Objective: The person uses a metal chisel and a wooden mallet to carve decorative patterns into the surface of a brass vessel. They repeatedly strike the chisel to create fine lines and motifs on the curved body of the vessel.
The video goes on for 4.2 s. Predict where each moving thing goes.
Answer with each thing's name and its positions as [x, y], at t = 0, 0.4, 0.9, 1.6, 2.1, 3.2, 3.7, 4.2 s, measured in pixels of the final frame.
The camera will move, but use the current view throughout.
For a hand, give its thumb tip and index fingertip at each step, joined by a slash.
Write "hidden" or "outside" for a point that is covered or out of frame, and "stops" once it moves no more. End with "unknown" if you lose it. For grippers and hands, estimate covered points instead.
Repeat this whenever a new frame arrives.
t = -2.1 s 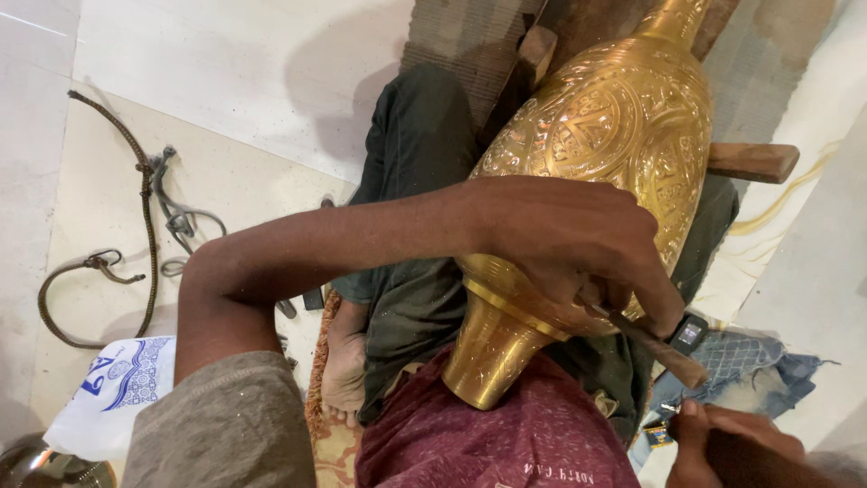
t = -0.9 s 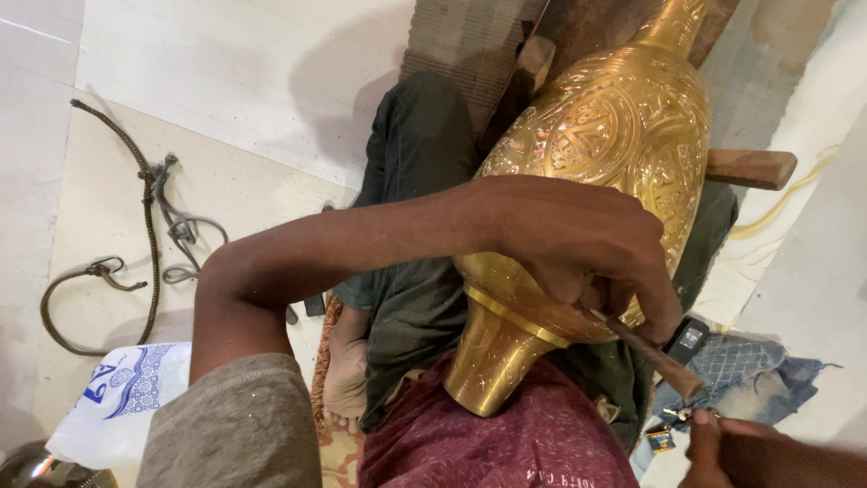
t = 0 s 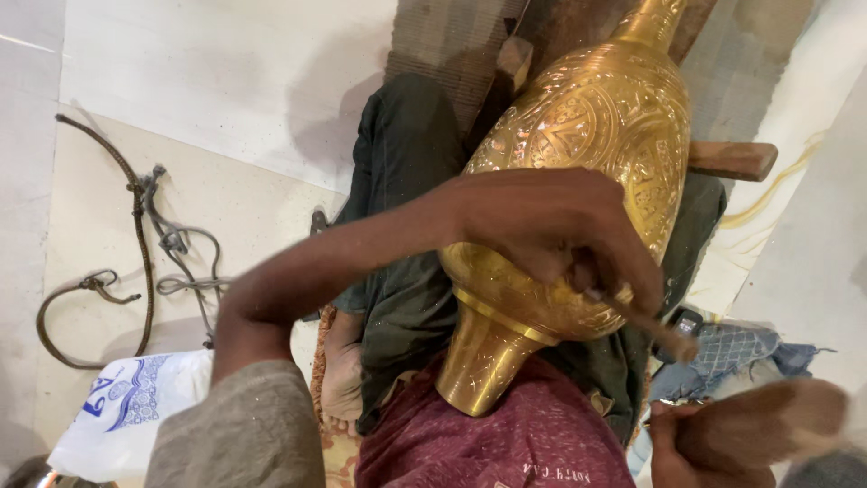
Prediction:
metal chisel: [645, 321] [497, 235] [511, 241] [521, 234] [512, 245] [526, 246] [532, 253] [529, 265]
wooden mallet stick: [761, 424] [704, 303] [570, 171] [498, 159] [486, 168] [543, 189] [550, 200] [555, 222]
left hand: [606, 293]/[651, 322] [516, 264]/[516, 228] [503, 270]/[510, 219] [516, 263]/[514, 226] [498, 267]/[511, 235] [491, 272]/[518, 222] [504, 258]/[533, 237] [492, 270]/[527, 237]
right hand: [657, 407]/[665, 420] [594, 355]/[607, 355] [656, 311]/[666, 239] [722, 281]/[706, 222] [713, 295]/[706, 238] [728, 297]/[705, 220] [710, 302]/[705, 239] [703, 320]/[700, 257]

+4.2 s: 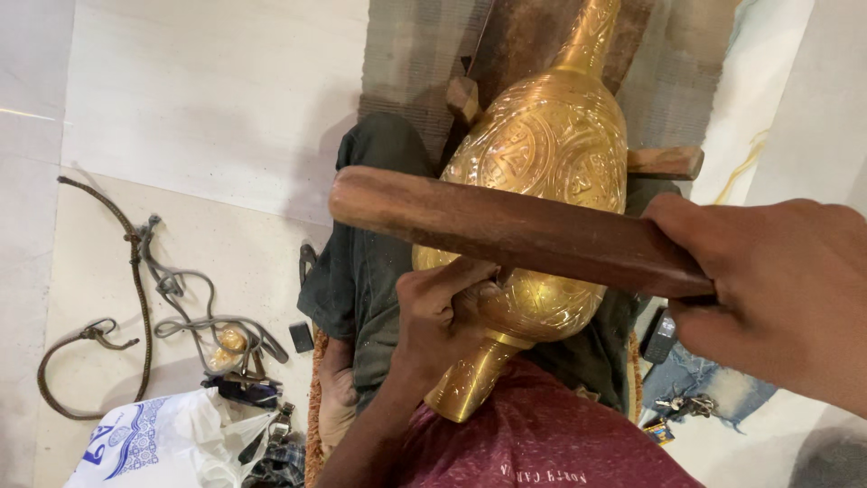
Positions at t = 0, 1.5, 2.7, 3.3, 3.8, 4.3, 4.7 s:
metal chisel: [503, 275] hidden hidden hidden [435, 243] [603, 290] [597, 348]
wooden mallet stick: [522, 233] [517, 240] [496, 250] [490, 202] [756, 247] [694, 332] [691, 367]
left hand: [469, 283]/[497, 249] [457, 283]/[486, 258] [466, 284]/[488, 280] [461, 291]/[485, 278] [458, 270]/[465, 248] [552, 304]/[614, 275] [555, 333]/[599, 341]
right hand: [663, 311]/[653, 253] [689, 338]/[661, 270] [670, 347]/[632, 279] [646, 337]/[654, 280] [605, 332]/[625, 322] [592, 385]/[609, 377] [594, 395]/[612, 395]

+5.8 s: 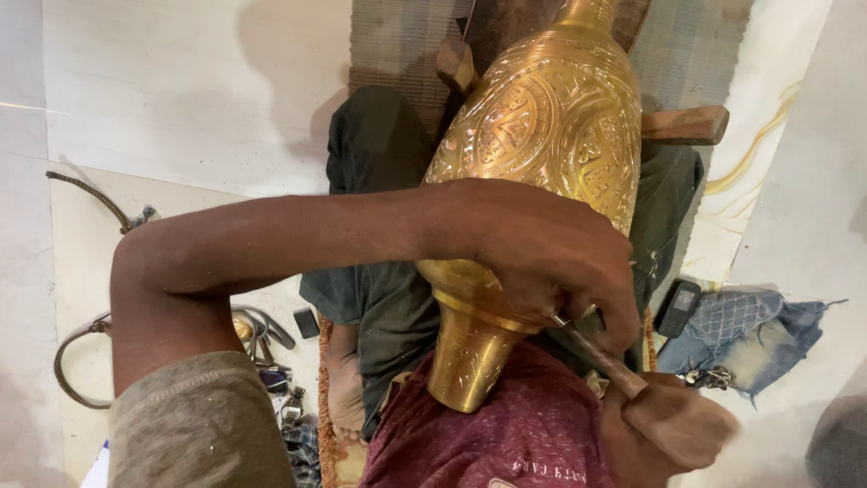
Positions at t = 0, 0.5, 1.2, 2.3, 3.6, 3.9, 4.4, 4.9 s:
metal chisel: [599, 355] [597, 355] [592, 353] [593, 351] [600, 344] [597, 346] [633, 290] [591, 321]
wooden mallet stick: [680, 423] [703, 459] [697, 456] [675, 418] [701, 442] [701, 444] [720, 417] [688, 353]
left hand: [557, 329]/[585, 342] [555, 321]/[586, 346] [545, 321]/[582, 342] [548, 327]/[591, 345] [556, 320]/[599, 334] [553, 318]/[606, 335] [563, 295]/[636, 291] [524, 312]/[595, 305]
right hand: [621, 389]/[637, 394] [606, 386]/[613, 390] [621, 388]/[634, 392] [612, 381]/[623, 396] [630, 373]/[650, 386] [632, 367]/[646, 383] [590, 365]/[614, 369] [591, 352]/[607, 348]

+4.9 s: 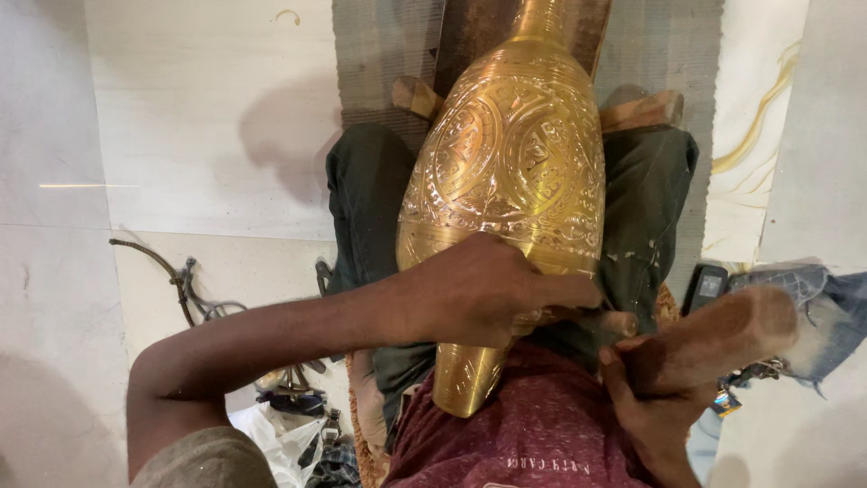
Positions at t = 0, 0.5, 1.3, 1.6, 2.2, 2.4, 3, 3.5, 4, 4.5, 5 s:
metal chisel: [589, 319] [592, 332] [592, 334] [589, 331] [590, 329] [588, 329] [587, 330] [591, 260] [589, 297] [591, 320] [590, 317]
wooden mallet stick: [711, 342] [771, 384] [719, 384] [762, 424] [683, 362] [659, 349] [767, 424] [750, 391] [688, 289] [681, 331] [663, 328]
left hand: [523, 317]/[590, 302] [534, 307]/[597, 321] [537, 310]/[600, 320] [536, 313]/[605, 317] [529, 308]/[594, 318] [539, 310]/[598, 316] [540, 311]/[602, 313] [538, 278]/[600, 254] [534, 305]/[599, 282] [547, 314]/[604, 309] [548, 315]/[601, 307]
right hand: [610, 351]/[626, 345] [644, 361]/[663, 366] [641, 362]/[664, 364] [638, 349]/[651, 371] [642, 357]/[663, 360] [638, 352]/[661, 365] [638, 354]/[666, 361] [623, 355]/[640, 363] [607, 340]/[624, 326] [625, 357]/[652, 343] [634, 347]/[647, 349]

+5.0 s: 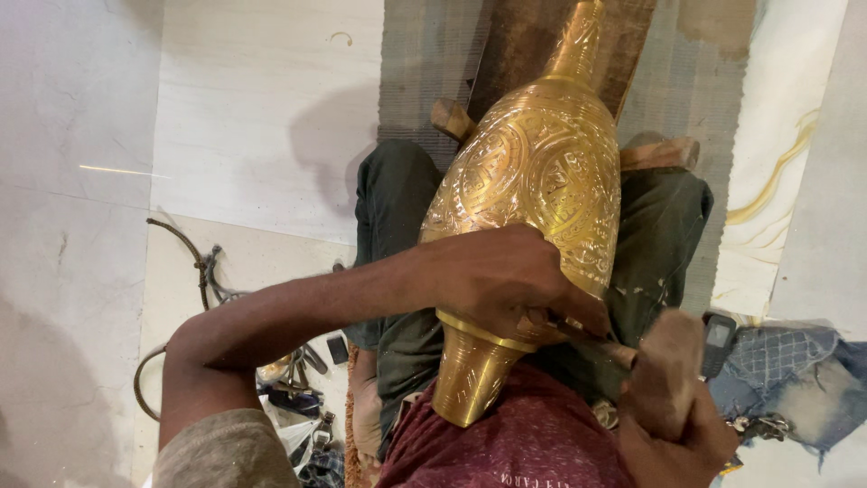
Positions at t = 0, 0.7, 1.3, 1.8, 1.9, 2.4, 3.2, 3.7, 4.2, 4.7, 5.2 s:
metal chisel: [593, 342] [594, 343] [594, 340] [594, 336] [594, 337] [593, 338] [591, 335] [588, 334] [586, 326] [582, 322] [577, 324]
wooden mallet stick: [667, 373] [764, 440] [763, 429] [704, 383] [733, 390] [766, 417] [765, 419] [674, 368] [764, 427] [645, 346] [703, 367]
left hand: [553, 335]/[605, 333] [554, 332]/[605, 331] [556, 340]/[605, 332] [553, 339]/[604, 328] [550, 337]/[594, 330] [558, 340]/[596, 328] [552, 335]/[594, 323] [553, 336]/[588, 324] [551, 340]/[594, 319] stops
right hand: [636, 388]/[649, 392] [640, 391]/[660, 387] [648, 389]/[680, 388] [638, 393]/[661, 381] [644, 384]/[656, 369] [638, 373]/[650, 380] [628, 360]/[631, 368] [646, 371]/[654, 367] [633, 364]/[664, 365] [628, 369]/[656, 352] [639, 368]/[658, 365]

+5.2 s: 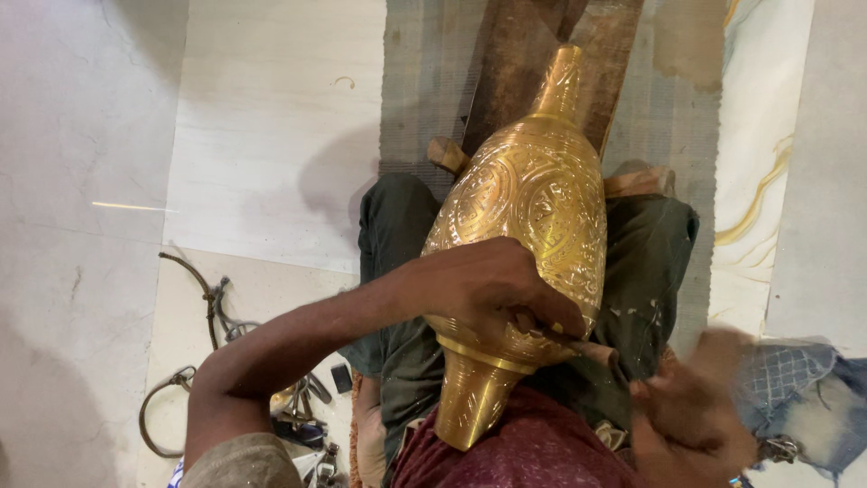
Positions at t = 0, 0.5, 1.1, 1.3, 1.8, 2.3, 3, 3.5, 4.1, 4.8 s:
wooden mallet stick: [704, 386] [741, 413] [761, 427] [766, 432] [698, 395] [723, 418] [685, 395] [662, 383] [656, 373] [788, 435]
left hand: [540, 352]/[586, 336] [526, 345]/[579, 330] [517, 349]/[579, 328] [524, 346]/[586, 327] [534, 353]/[579, 329] [524, 344]/[583, 331] [524, 341]/[583, 328] [522, 348]/[581, 326] [517, 340]/[576, 321] [525, 337]/[580, 319]
right hand: [642, 390]/[660, 386] [633, 392]/[664, 383] [638, 399]/[663, 377] [643, 399]/[667, 400] [650, 404]/[672, 385] [648, 408]/[666, 399] [657, 403]/[675, 396] [659, 395]/[681, 395] [654, 408]/[675, 390] [662, 398]/[685, 386]

